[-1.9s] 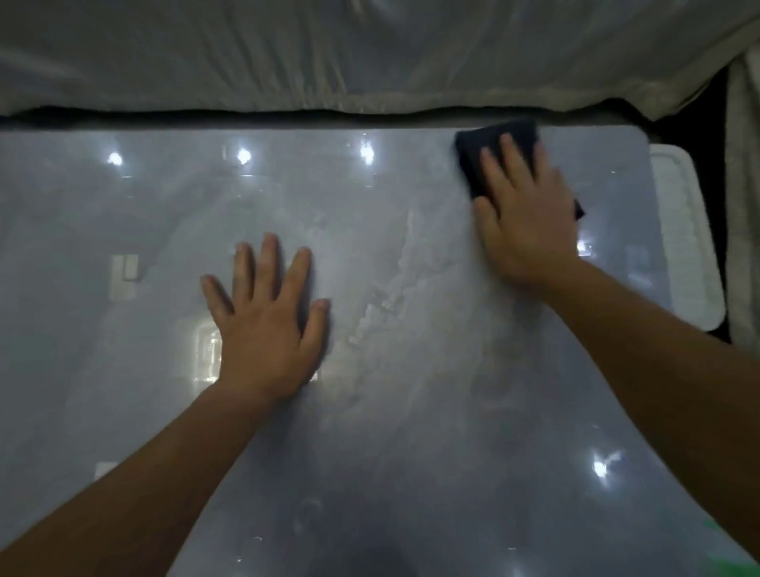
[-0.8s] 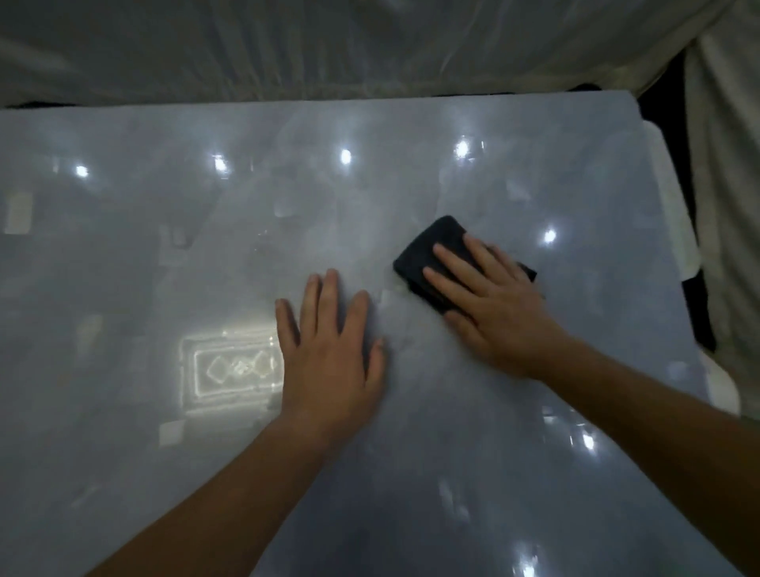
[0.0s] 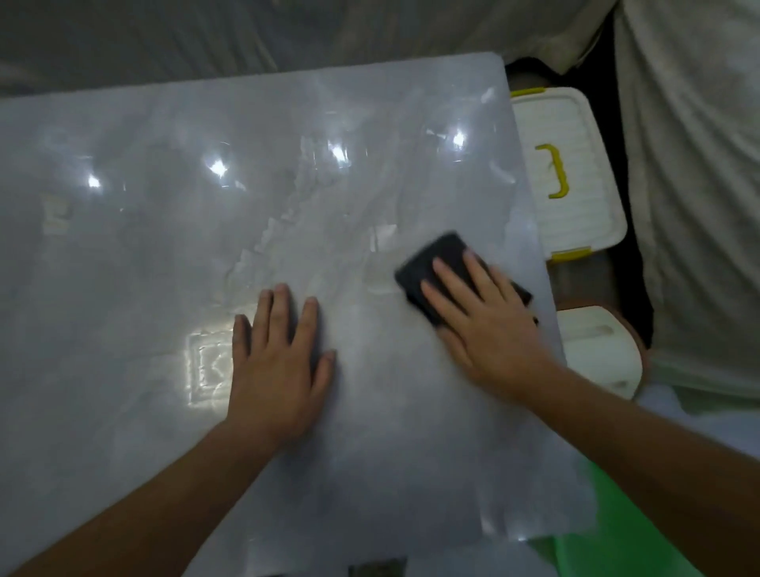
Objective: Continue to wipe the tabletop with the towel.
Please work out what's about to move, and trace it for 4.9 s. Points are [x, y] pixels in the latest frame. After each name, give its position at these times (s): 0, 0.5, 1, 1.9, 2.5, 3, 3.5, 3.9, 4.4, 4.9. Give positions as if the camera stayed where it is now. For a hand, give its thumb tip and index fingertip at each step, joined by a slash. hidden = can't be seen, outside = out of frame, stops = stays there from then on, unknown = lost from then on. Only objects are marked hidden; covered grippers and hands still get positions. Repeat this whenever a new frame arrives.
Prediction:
dark folded towel: [461, 287] [330, 309] [172, 264] [336, 297] [442, 362] [499, 448] [376, 432] [263, 441] [132, 477] [69, 387]
left hand: [326, 352]/[306, 304] [183, 359]/[160, 320] [125, 402]/[112, 356] [133, 437]/[138, 379] [317, 450]/[302, 385] [331, 447]/[309, 386] [173, 481]/[161, 426] [103, 503]/[105, 445] outside outside
right hand: [441, 322]/[430, 277] [311, 345]/[294, 307] [164, 296]/[150, 258] [309, 313]/[324, 266] [411, 383]/[415, 334] [474, 481]/[466, 428] [345, 456]/[347, 404] [246, 472]/[244, 420] [111, 512]/[110, 459] [54, 419]/[58, 367]

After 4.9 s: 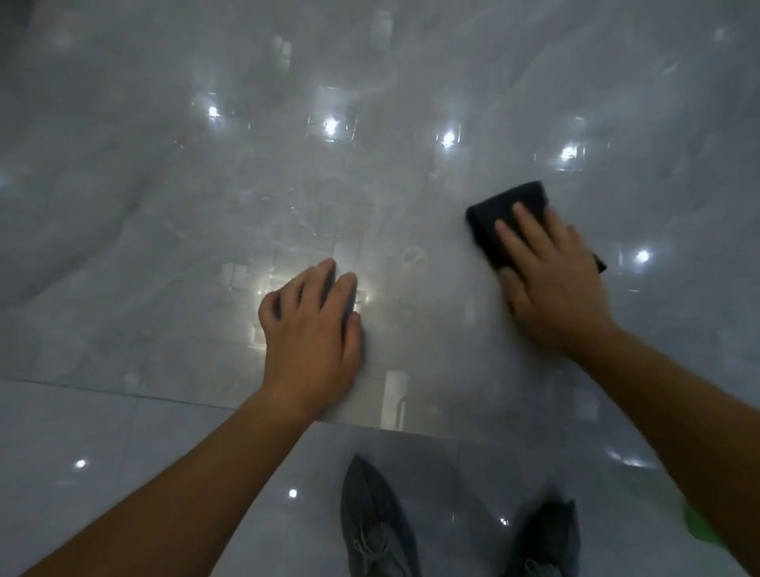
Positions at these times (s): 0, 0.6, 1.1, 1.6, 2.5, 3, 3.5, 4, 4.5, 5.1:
dark folded towel: [530, 238] [489, 130] [480, 55] [433, 19] outside outside outside [289, 96] [348, 244] [286, 189]
left hand: [350, 316]/[350, 285] [312, 252]/[282, 210] [298, 155]/[275, 122] [334, 94]/[311, 71] [313, 17]/outside [226, 48]/[216, 29] [185, 96]/[183, 73] [201, 191]/[199, 159] [216, 275]/[216, 232] [160, 304]/[164, 256]
right hand: [503, 265]/[502, 219] [450, 137]/[466, 96] [444, 76]/[453, 34] [406, 45]/[407, 7] outside outside [228, 13]/outside [263, 129]/[258, 91] [326, 276]/[320, 235] [257, 205]/[263, 160]

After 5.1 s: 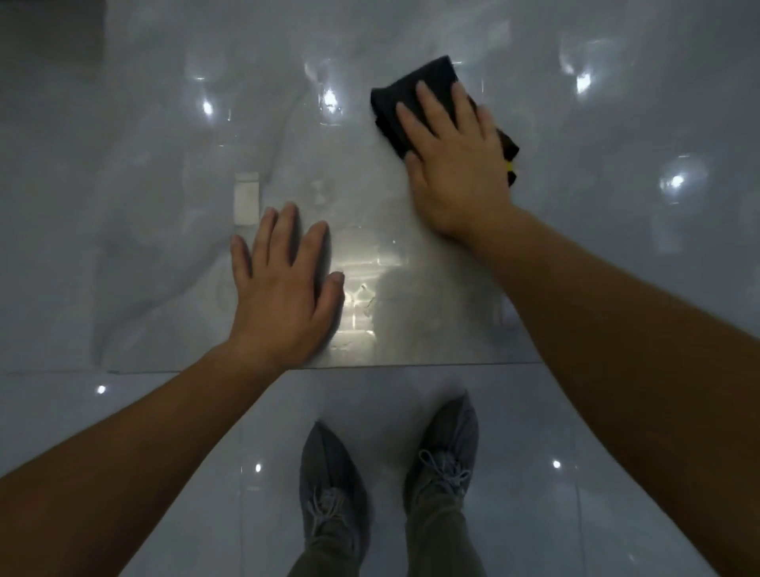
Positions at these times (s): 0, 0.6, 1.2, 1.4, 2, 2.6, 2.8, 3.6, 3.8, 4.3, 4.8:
dark folded towel: [441, 126] [393, 303] [731, 256] outside [468, 271] [322, 181] [299, 234] [236, 178] [215, 153] [225, 251] [156, 207]
left hand: [333, 272]/[318, 224] [301, 311]/[292, 254] [482, 294]/[466, 245] [490, 283]/[472, 246] [424, 234]/[406, 205] [255, 182]/[266, 166] [200, 191]/[219, 184] [146, 233]/[148, 197] [132, 257]/[139, 222] [114, 303]/[111, 254] [65, 230]/[68, 193]
right hand: [411, 150]/[407, 100] [378, 340]/[364, 292] [691, 281]/[700, 236] [757, 236]/outside [471, 274]/[502, 230] [335, 208]/[344, 190] [295, 288]/[310, 261] [211, 212]/[197, 165] [175, 190]/[177, 134] [191, 287]/[184, 236] [125, 240]/[106, 194]

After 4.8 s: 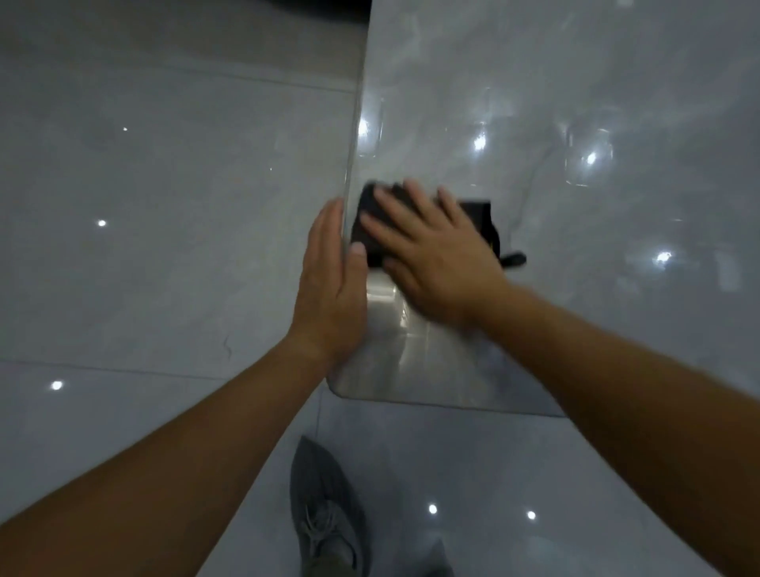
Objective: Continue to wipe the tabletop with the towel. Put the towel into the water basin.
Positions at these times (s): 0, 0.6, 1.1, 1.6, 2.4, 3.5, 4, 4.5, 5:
dark folded towel: [423, 230] [464, 69] outside outside [597, 24] [567, 271] outside outside outside
left hand: [355, 241]/[339, 202] [369, 149]/[350, 124] [409, 50]/[380, 31] [445, 61]/[406, 26] [474, 60]/[460, 37] [485, 211]/[464, 194] outside outside outside
right hand: [383, 257]/[366, 208] [429, 84]/[425, 47] [419, 7]/outside outside [560, 50]/[554, 12] [541, 298]/[530, 255] outside outside outside

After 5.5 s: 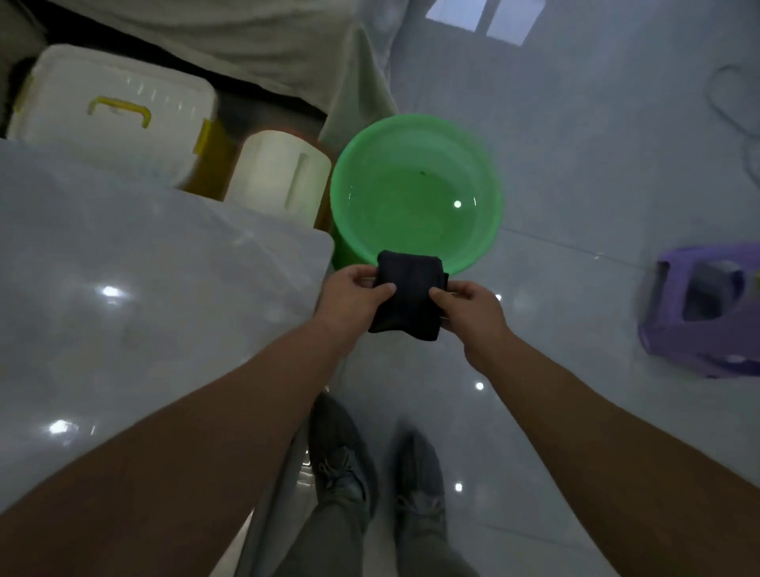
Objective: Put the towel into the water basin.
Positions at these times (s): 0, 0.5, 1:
dark folded towel: [408, 294] [412, 272] [414, 269]
left hand: [392, 286]/[382, 272] [394, 265]/[392, 256] [395, 262]/[378, 259]
right hand: [432, 295]/[436, 290] [430, 271]/[436, 271] [434, 265]/[446, 270]

